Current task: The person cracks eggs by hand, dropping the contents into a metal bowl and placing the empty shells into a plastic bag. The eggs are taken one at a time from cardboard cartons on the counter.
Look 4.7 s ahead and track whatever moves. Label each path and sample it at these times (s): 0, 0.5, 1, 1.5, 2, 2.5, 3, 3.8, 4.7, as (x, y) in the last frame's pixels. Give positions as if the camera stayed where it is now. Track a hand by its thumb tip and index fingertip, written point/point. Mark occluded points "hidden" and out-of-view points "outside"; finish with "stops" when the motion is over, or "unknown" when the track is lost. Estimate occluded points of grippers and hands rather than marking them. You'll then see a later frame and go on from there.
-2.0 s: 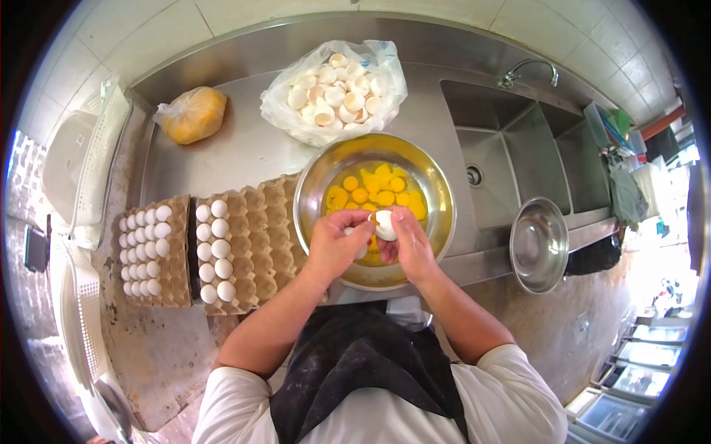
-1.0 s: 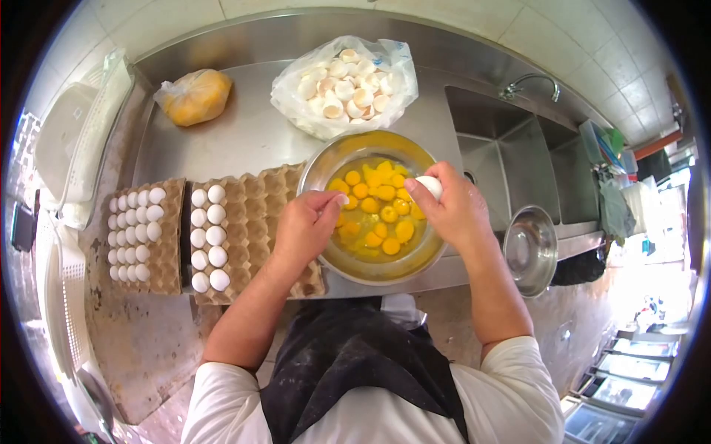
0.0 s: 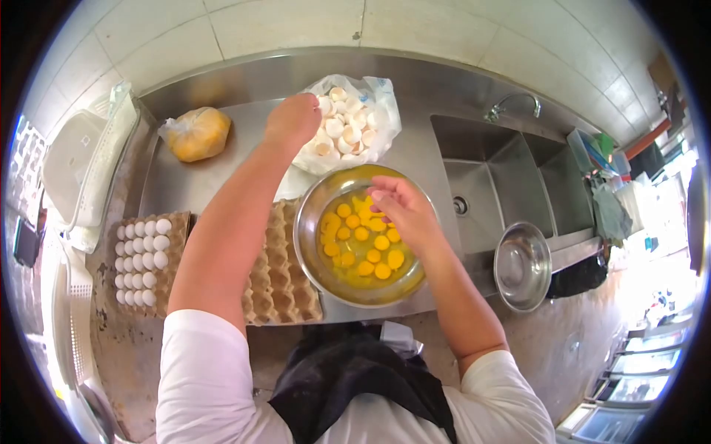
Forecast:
white egg: hidden (382, 291) (432, 316) (434, 311) (401, 277) (390, 257) (389, 242) hidden hidden
left hand: (316, 108)/(311, 107) (360, 264)/(370, 260) unknown
right hand: (374, 194)/(372, 185) (389, 290)/(391, 271) (423, 322)/(440, 307) (427, 315)/(444, 302) (423, 265)/(395, 264) (405, 243)/(385, 248) (397, 227)/(387, 231) (364, 112)/(348, 123) (218, 314)/(212, 295)

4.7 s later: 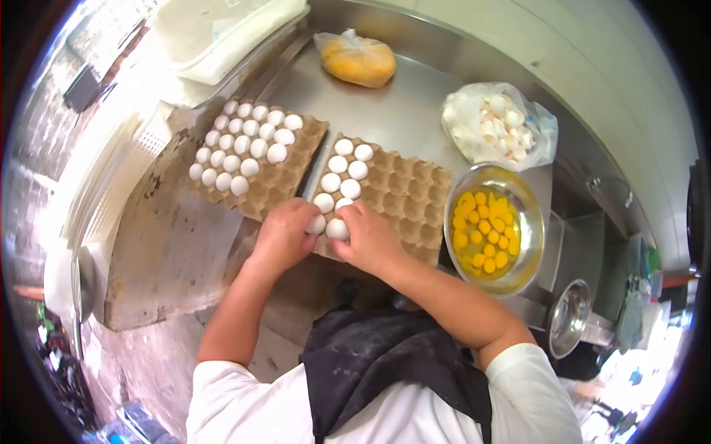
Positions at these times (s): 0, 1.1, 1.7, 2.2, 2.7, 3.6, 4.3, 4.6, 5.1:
white egg: (338, 229) (508, 311) (519, 255) (508, 239) (513, 220) hidden hidden hidden hidden
white egg: (315, 224) (448, 254) (501, 249) (492, 239) (493, 219) (441, 245) (523, 303) (513, 318) (519, 260)
left hand: (309, 232)/(319, 214) (479, 239)/(478, 234) (521, 262)/(533, 240) (511, 245)/(516, 226) (513, 224)/(517, 206) (464, 215)/(461, 207) (480, 240)/(478, 232) (482, 238)/(481, 232) (521, 263)/(525, 239)
right hand: (337, 239)/(343, 216) (505, 311)/(522, 305) (540, 251)/(519, 243) (527, 232)/(509, 231) (531, 219)/(522, 215) (536, 127)/(550, 122) (521, 302)/(532, 294) (509, 318)/(525, 312) (542, 257)/(523, 248)

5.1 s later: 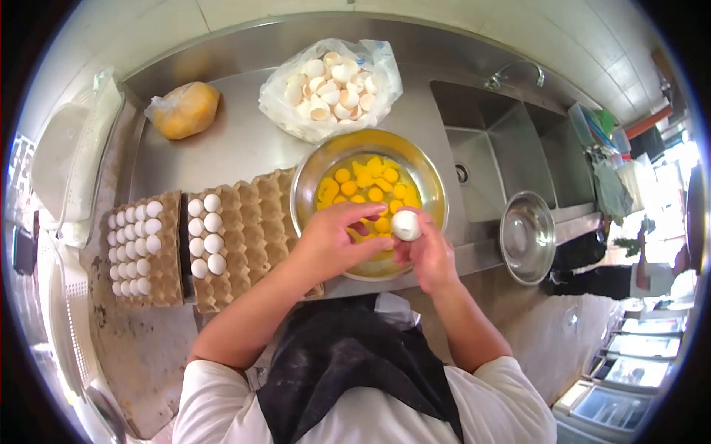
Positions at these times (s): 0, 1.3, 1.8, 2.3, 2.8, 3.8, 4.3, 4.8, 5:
white egg: (405, 225) (375, 199) (372, 193) (399, 177) (362, 176) hidden hidden hidden hidden
white egg: (217, 264) (217, 264) (217, 264) (217, 264) (217, 264) (212, 267) (402, 229) (453, 281) (447, 276)
white egg: (200, 268) (200, 268) (200, 268) (200, 268) (200, 268) (198, 269) (238, 270) (294, 264) (311, 266)
left hand: (386, 242)/(383, 208) (369, 206)/(366, 187) (357, 194)/(360, 178) (348, 182)/(351, 163) (360, 191)/(351, 160) (195, 281)/(189, 261) (221, 266)/(224, 249) (298, 239)/(308, 227) (320, 244)/(326, 231)
right hand: (427, 212)/(399, 212) (385, 182)/(370, 194) (386, 175)/(371, 188) (394, 184)/(398, 163) (370, 163)/(352, 175) (216, 273)/(207, 255) (419, 213)/(385, 218) (443, 284)/(460, 270) (440, 278)/(456, 264)

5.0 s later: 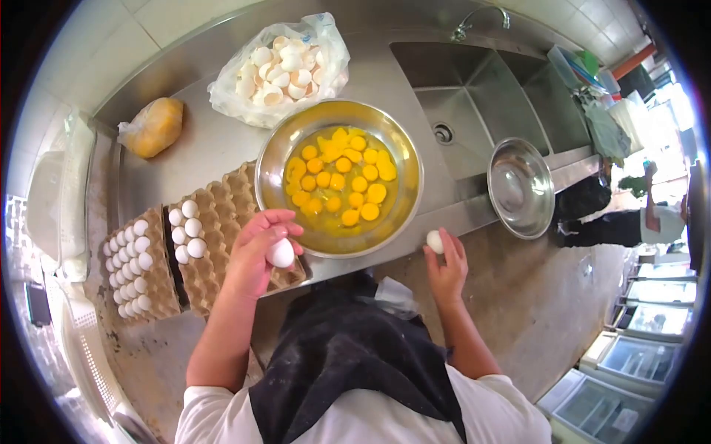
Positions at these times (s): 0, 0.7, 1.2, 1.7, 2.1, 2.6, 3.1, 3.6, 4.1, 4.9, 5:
white egg: (437, 241) (340, 175) (335, 167) (331, 166) (324, 159) (333, 155) (295, 70) hidden hidden hidden hidden
white egg: (280, 252) (309, 193) (313, 181) (306, 178) (304, 177) (299, 172) (265, 226) (255, 230) (410, 210) (391, 218) (374, 209)
left hand: (280, 227)/(289, 213) (331, 188)/(322, 161) (331, 174)/(320, 156) (324, 170)/(318, 154) (317, 173)/(312, 151) (325, 166)/(310, 137) (278, 206)/(272, 189) (212, 210)/(244, 193) (272, 236)/(285, 206) (351, 234)/(347, 198) (354, 222)/(352, 189)
right hand: (428, 243)/(443, 226) (350, 153)/(330, 167) (340, 146)/(329, 162) (338, 147)/(328, 161) (329, 144)/(334, 144) (335, 135)/(329, 152) (296, 51)/(283, 71) (265, 187)/(259, 158) (404, 221)/(412, 196) (414, 204)/(385, 203) (396, 188)/(363, 195)

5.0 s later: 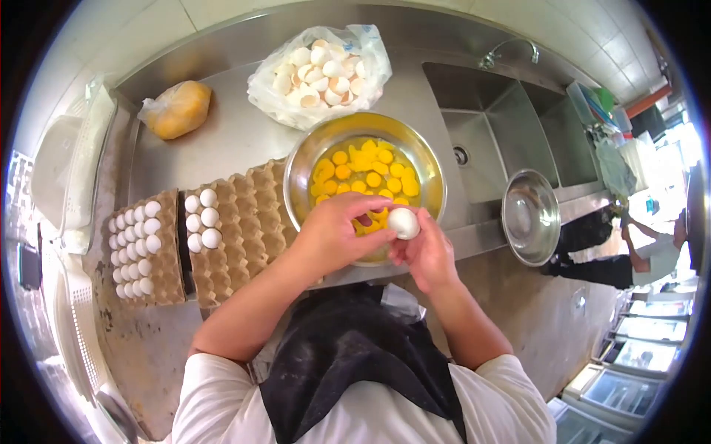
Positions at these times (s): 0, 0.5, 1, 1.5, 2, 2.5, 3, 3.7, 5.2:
white egg: (403, 223) (380, 193) (377, 185) (372, 185) (369, 174) (369, 165) hidden hidden hidden
left hand: (387, 233)/(388, 202) (376, 201)/(373, 178) (370, 191)/(365, 172) (365, 189)/(363, 173) (362, 178)/(362, 165) (358, 173)/(344, 140) (312, 66)/(304, 55) (300, 75)/(298, 68) (192, 251)/(189, 239)
right hand: (427, 207)/(393, 209) (397, 175)/(376, 187) (389, 169)/(371, 183) (385, 169)/(369, 185) (382, 164)/(380, 172) (380, 145)/(356, 157) (370, 43)/(361, 55) (471, 179)/(452, 172) (207, 246)/(197, 232)

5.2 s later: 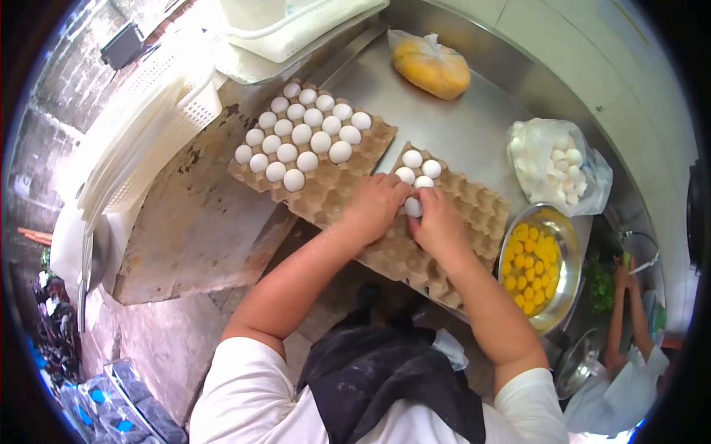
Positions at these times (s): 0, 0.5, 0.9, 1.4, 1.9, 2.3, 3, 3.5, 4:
white egg: (413, 206) (496, 282) (499, 280) (500, 303) (550, 348) (530, 352) (450, 290) (475, 301) (480, 300)
white egg: hidden (364, 259) (359, 281) (362, 289) (362, 281) (363, 278) (316, 251) hidden hidden
left hand: (394, 203)/(404, 191) (357, 267)/(366, 239) (372, 256)/(375, 248) (386, 277)/(389, 266) (386, 277)/(387, 264) (388, 277)/(391, 263) (335, 242)/(333, 224) (333, 154)/(341, 140) (330, 157)/(337, 143)
right hand: (414, 213)/(418, 193) (513, 268)/(484, 269) (519, 277)/(499, 254) (516, 298)/(499, 279) (555, 348)/(561, 336) (525, 350)/(541, 345) (439, 299)/(470, 268) (464, 307)/(489, 283) (471, 306)/(495, 283)

